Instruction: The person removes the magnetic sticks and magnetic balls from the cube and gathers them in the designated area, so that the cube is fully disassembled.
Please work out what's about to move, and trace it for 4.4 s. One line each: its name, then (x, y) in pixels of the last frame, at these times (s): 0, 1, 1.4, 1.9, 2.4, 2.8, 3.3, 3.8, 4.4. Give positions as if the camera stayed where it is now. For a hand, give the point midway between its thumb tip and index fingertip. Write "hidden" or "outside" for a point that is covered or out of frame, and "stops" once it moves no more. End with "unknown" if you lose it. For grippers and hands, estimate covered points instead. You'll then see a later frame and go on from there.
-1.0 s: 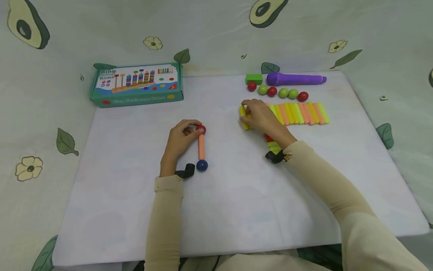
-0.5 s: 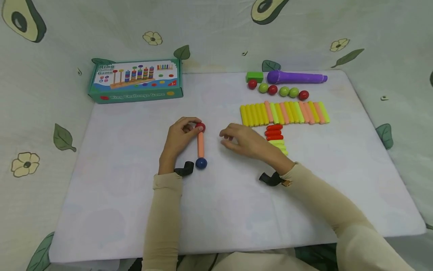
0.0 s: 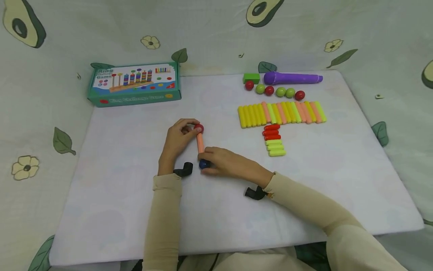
dark blue magnetic ball: (204, 164) (246, 113) (250, 91) (242, 88) stops
salmon pink magnetic stick: (200, 145) (200, 145) (200, 145) (200, 145) (200, 145) (201, 147) (211, 141) (212, 143) (234, 117)
right hand: (200, 168) (247, 113) (251, 91) (243, 84) (217, 132) (205, 144) (213, 145) (212, 144) (235, 112)

